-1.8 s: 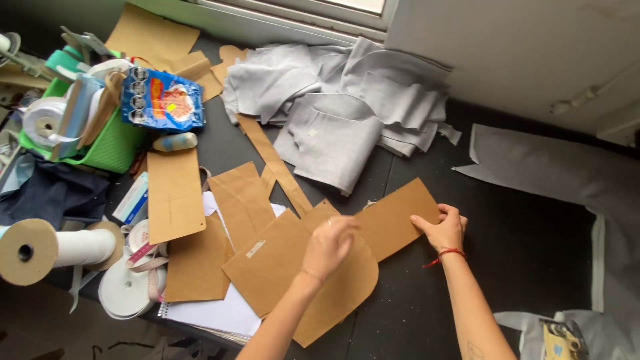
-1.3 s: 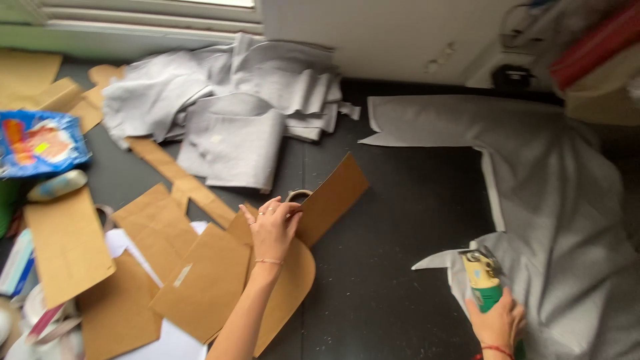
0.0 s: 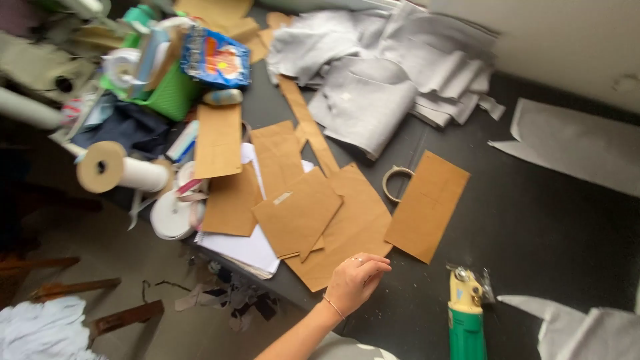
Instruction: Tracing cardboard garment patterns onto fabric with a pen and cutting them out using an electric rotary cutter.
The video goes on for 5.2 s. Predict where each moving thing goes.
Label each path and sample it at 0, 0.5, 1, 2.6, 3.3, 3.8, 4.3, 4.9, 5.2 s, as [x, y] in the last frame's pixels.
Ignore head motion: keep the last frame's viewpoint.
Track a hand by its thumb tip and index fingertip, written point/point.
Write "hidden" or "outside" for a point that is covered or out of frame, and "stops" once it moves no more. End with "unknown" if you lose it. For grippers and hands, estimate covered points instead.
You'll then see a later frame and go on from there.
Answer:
blue and white pen: hidden hidden [607, 330] [623, 348] hidden hidden [464, 276] [553, 257] outside
large grey fabric sheet: [585, 150] [585, 150] [585, 150] outside outside outside stops
angular cardboard pocket pattern: [231, 204] [231, 204] [231, 204] [231, 204] [231, 204] [231, 204] [229, 198] [443, 207] [568, 200]
left hand: [379, 269]/[386, 271] [345, 270]/[324, 241] [306, 221]/[286, 199] [513, 158]/[504, 147] [512, 183]/[515, 155] [278, 223]/[253, 217] [218, 218]/[182, 228] [403, 228]/[398, 226] [531, 178]/[522, 166]

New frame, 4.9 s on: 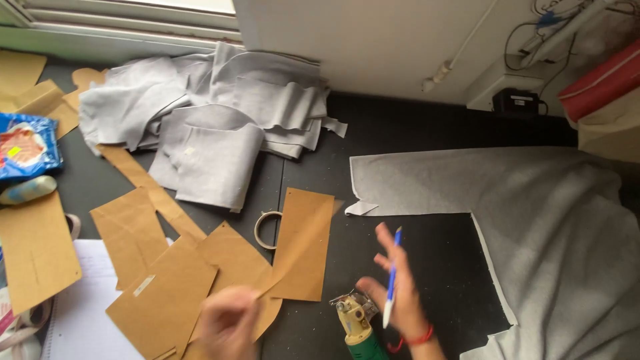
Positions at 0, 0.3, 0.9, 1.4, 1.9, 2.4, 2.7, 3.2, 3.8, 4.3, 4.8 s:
blue and white pen: [392, 278] [464, 208] [446, 173] [456, 182] [471, 195] [451, 200] [449, 196] [447, 196] [454, 200] stops
angular cardboard pocket pattern: [295, 255] [413, 194] [405, 176] [418, 168] [417, 166] [405, 169] [406, 164] [406, 162] [413, 159] [413, 152] [418, 148]
left hand: [251, 303]/[244, 303] [373, 191]/[364, 182] [374, 195]/[369, 188] [398, 186]/[388, 164] [398, 168]/[386, 161] [372, 168]/[368, 155] [371, 165]/[369, 156] [368, 169]/[372, 153] [361, 168]/[371, 160] [373, 173]/[376, 162] [377, 176]/[379, 160]
right hand: [362, 280]/[384, 234] [439, 194]/[458, 185] [427, 170]/[441, 156] [435, 173]/[452, 169] [447, 180]/[466, 188] [434, 187]/[451, 194] [433, 184]/[445, 191] [432, 185]/[444, 192] [447, 185]/[452, 194] stops

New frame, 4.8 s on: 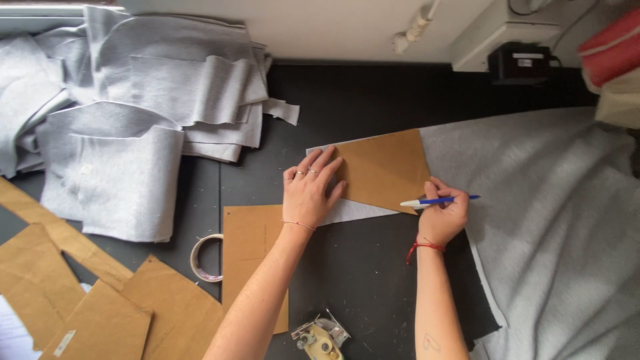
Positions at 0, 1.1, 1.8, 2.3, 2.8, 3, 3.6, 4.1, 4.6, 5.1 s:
blue and white pen: [439, 201] [425, 218] [440, 198] [395, 276] outside outside outside outside outside outside
angular cardboard pocket pattern: [382, 170] [382, 171] [374, 190] [305, 323] outside stops
cardboard pocket pattern with white label: [95, 325] [95, 325] [95, 325] [95, 325] outside outside outside stops
long cardboard panel pattern: [35, 280] [35, 280] [35, 280] [35, 280] [35, 280] [35, 280] [66, 321] [33, 339] stops
left hand: [341, 181]/[342, 161] [341, 179]/[344, 157] [282, 332]/[290, 323] outside outside outside outside outside outside outside
right hand: [428, 183]/[438, 194] [412, 204]/[424, 211] [423, 197]/[443, 192] unknown

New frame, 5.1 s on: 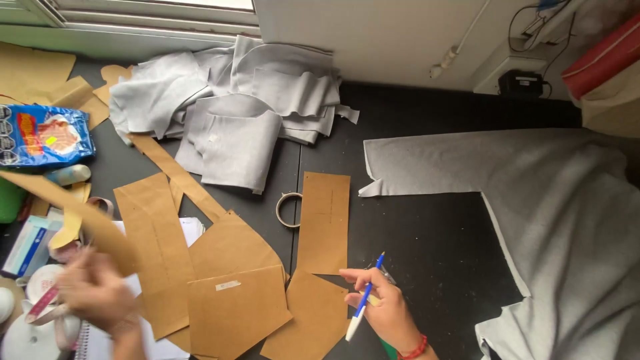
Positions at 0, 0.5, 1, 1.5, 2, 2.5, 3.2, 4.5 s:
blue and white pen: [365, 297] [373, 301] [410, 325] [417, 319] [424, 310] [414, 318] [436, 259] [424, 138]
rectangular cardboard cuff pattern: [75, 215] [342, 294] [359, 307] [364, 303] [365, 308] [365, 309] [398, 231] [405, 155]
left hand: [101, 260]/[98, 250] [323, 305]/[334, 305] [346, 308]/[311, 261] [341, 301]/[341, 293] [341, 300]/[344, 293] [338, 299]/[342, 288] [381, 217]/[384, 212] [414, 178]/[421, 147]
right hand: [346, 296]/[358, 291] [346, 326]/[356, 257] [372, 317]/[374, 284] [372, 304]/[376, 281] [392, 281]/[391, 280] [387, 299]/[393, 299] [422, 251]/[429, 233] [421, 140]/[419, 129]

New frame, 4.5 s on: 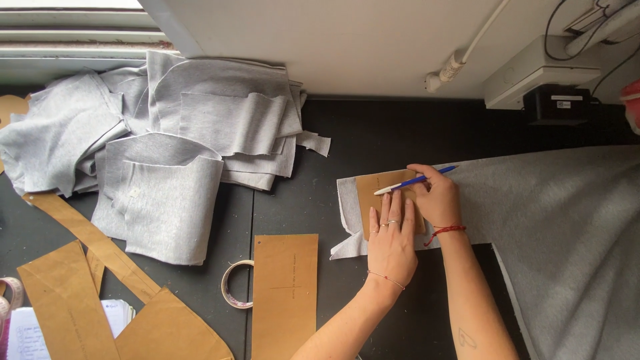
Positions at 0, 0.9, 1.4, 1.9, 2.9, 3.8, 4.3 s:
blue and white pen: [415, 181] [363, 186] [423, 225] [464, 227] [484, 248] [505, 204] [545, 198]
rectangular cardboard cuff pattern: [390, 203] [387, 203] [384, 202] [388, 200] [389, 205] [446, 196] [454, 195]
left hand: [400, 241]/[409, 200] [414, 236]/[409, 220] [375, 226]/[385, 212] [383, 221]/[398, 211] [404, 225]/[400, 205] [400, 208]/[413, 208] [445, 223]/[460, 192]
right hand: [411, 184]/[408, 168] [358, 197]/[360, 198] [404, 220]/[401, 224] [434, 223]/[436, 226] [449, 239]/[436, 226] [470, 207]/[475, 209] [511, 192]/[505, 198]

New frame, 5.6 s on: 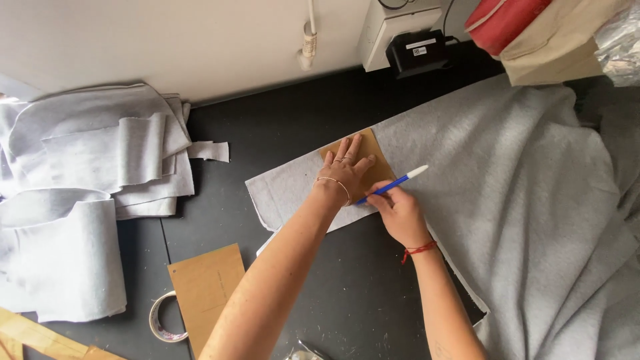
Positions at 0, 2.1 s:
blue and white pen: [392, 185] outside
rectangular cardboard cuff pattern: [358, 165] outside
left hand: [354, 192]/[374, 160] outside
right hand: [371, 196]/[370, 192] outside

